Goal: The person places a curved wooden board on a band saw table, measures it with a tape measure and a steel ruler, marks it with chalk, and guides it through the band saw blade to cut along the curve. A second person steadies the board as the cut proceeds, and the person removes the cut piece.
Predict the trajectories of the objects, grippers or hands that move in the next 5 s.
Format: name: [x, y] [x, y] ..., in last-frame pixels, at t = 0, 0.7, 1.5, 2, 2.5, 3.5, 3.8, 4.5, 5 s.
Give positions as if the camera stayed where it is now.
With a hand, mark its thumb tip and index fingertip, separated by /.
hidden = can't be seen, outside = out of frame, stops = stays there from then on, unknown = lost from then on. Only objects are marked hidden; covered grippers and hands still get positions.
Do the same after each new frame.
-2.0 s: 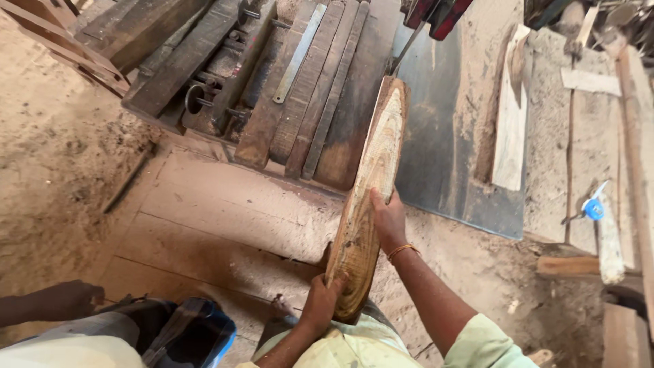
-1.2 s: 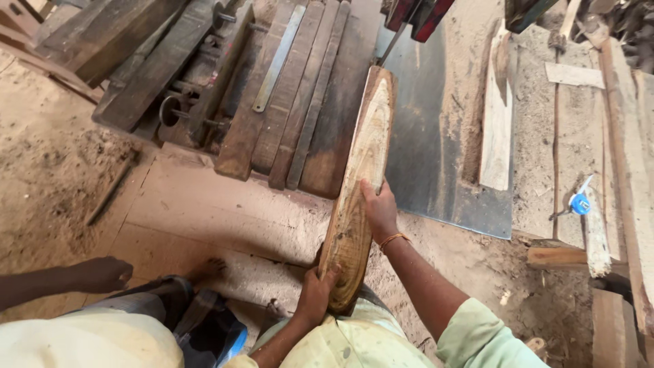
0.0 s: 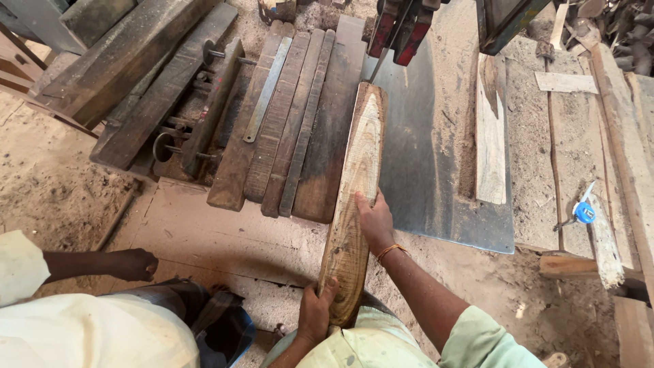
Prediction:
thick curved wooden board with oval grain: [355, 199] [358, 188] [361, 173] [362, 161] [362, 165] [364, 150] [364, 143] [365, 125] [365, 117]
left hand: [334, 278]/[332, 285] [337, 265]/[335, 276] [340, 245]/[343, 261] [340, 237]/[341, 244] [337, 289]/[320, 260] [335, 265]/[326, 240] [340, 256]/[329, 231] [345, 232]/[334, 212] [347, 217]/[338, 199]
right hand: [359, 192]/[365, 186] [361, 181]/[370, 176] [364, 164]/[370, 163] [364, 159]/[369, 156] [363, 210]/[363, 195] [366, 191]/[365, 177] [368, 182]/[365, 169] [371, 166]/[368, 155] [373, 154]/[367, 146]

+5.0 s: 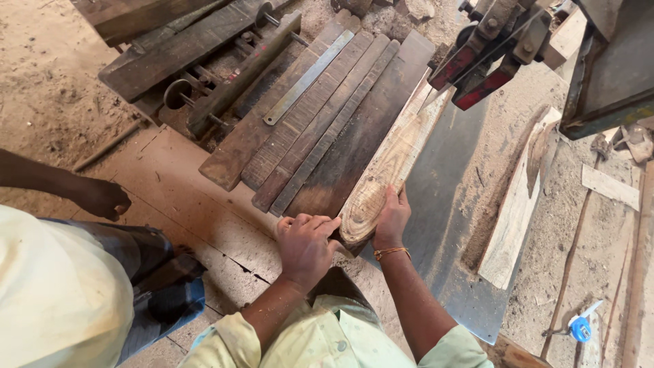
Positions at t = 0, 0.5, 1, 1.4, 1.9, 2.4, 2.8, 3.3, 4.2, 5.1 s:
thick curved wooden board with oval grain: [399, 145] [409, 137] [415, 123] [421, 119] [423, 113] [430, 106] [429, 99] [434, 97] [434, 93] [431, 99]
left hand: [339, 242]/[337, 220] [347, 233]/[344, 209] [353, 220]/[351, 197] [353, 211]/[354, 188] [355, 202]/[357, 184] [360, 190]/[364, 173] [359, 175]/[369, 162] [296, 151]/[278, 122] stops
right hand: [392, 186]/[388, 175] [398, 176]/[395, 164] [403, 168]/[399, 156] [397, 181]/[397, 167] [400, 182]/[397, 170] [407, 170]/[404, 159] [413, 162]/[406, 150] [418, 154]/[413, 144] [427, 139]/[419, 130] [431, 125]/[426, 116]

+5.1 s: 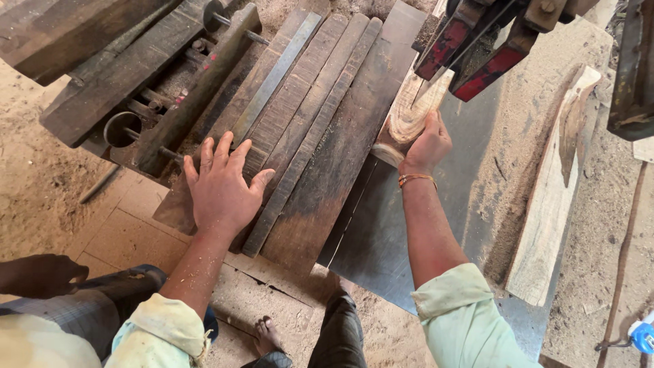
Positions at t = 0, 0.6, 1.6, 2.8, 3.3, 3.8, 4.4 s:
thick curved wooden board with oval grain: [429, 82] [421, 89] [415, 89] hidden [505, 85] [488, 159] [488, 159]
thin rough wooden slab: hidden hidden hidden hidden hidden [451, 201] [406, 243]
left hand: [269, 172]/[245, 142] [269, 172]/[245, 142] [268, 172]/[245, 142] [265, 162]/[241, 134] [260, 164]/[243, 136] [369, 319]/[376, 309] [391, 318]/[391, 318]
right hand: [434, 112]/[427, 101] [440, 99]/[433, 88] [445, 79]/[435, 80] outside [479, 116]/[514, 88] [406, 299]/[442, 264] [475, 343]/[487, 318]

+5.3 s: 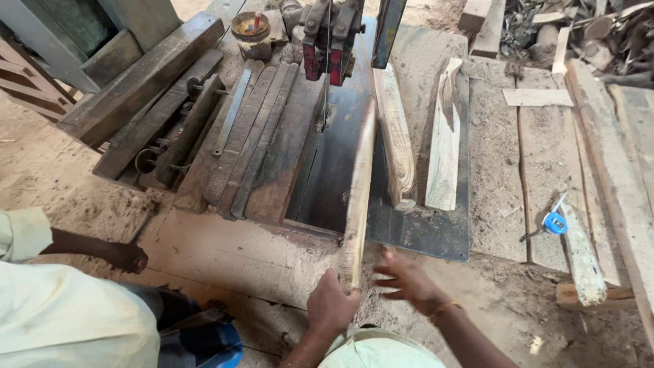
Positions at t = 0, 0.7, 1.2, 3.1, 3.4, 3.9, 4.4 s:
thin rough wooden slab: [358, 199] [360, 201] [357, 204] [356, 213] [355, 213] [358, 217] [362, 209]
left hand: [361, 293]/[339, 280] [356, 293]/[352, 295] [350, 302]/[338, 299] [344, 298]/[341, 294] [338, 291]/[338, 295] [338, 279]/[342, 290] [343, 286]/[362, 294]
right hand: [393, 257]/[382, 261] [345, 267]/[352, 259] [402, 211]/[455, 172] outside [423, 354]/[392, 314] [370, 293]/[373, 268] [360, 287]/[368, 286]

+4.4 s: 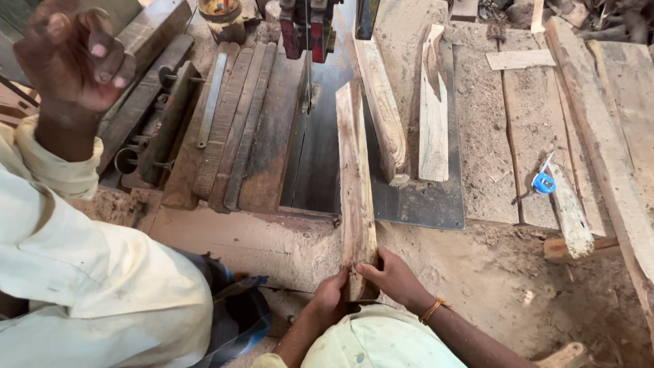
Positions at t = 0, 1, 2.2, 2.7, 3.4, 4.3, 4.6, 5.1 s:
thin rough wooden slab: [356, 189] [366, 193] [346, 192] [362, 199] [376, 205] [363, 236] [367, 237] [429, 320]
left hand: [344, 267]/[363, 273] [370, 281]/[370, 278] [356, 270]/[372, 278] [348, 273]/[366, 286] [387, 314]/[372, 288] [359, 324]/[364, 321] [365, 332]/[365, 326] [371, 350]/[367, 346]
right hand: [361, 267]/[368, 265] [379, 272]/[377, 274] [377, 259]/[381, 241] [386, 249]/[372, 249] [397, 258]/[376, 271] [369, 311]/[372, 311] [381, 296]/[378, 310] outside

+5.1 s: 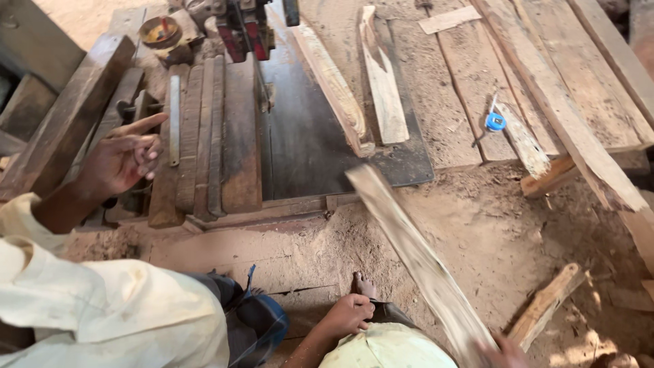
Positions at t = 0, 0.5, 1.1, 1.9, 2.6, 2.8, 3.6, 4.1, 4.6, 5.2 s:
thick curved wooden board with oval grain: [332, 90] [332, 90] [332, 90] [330, 94] [346, 118] [339, 118] [358, 115] [352, 120] [323, 135] [324, 136]
left hand: [376, 304]/[373, 304] [382, 314]/[378, 318] [358, 285]/[353, 283] [318, 194]/[307, 201] [374, 196]/[368, 204] [373, 201]/[366, 205] [388, 194]/[373, 188] [379, 205]/[366, 199] [349, 203]/[351, 215] [339, 208]/[346, 220]
right hand: [470, 318]/[485, 325] outside [396, 213]/[411, 190] [351, 152]/[362, 144] [372, 176]/[369, 174] [364, 183]/[371, 177] [384, 157]/[371, 167] [375, 168]/[368, 178] [351, 183]/[347, 172] [349, 174]/[353, 158]

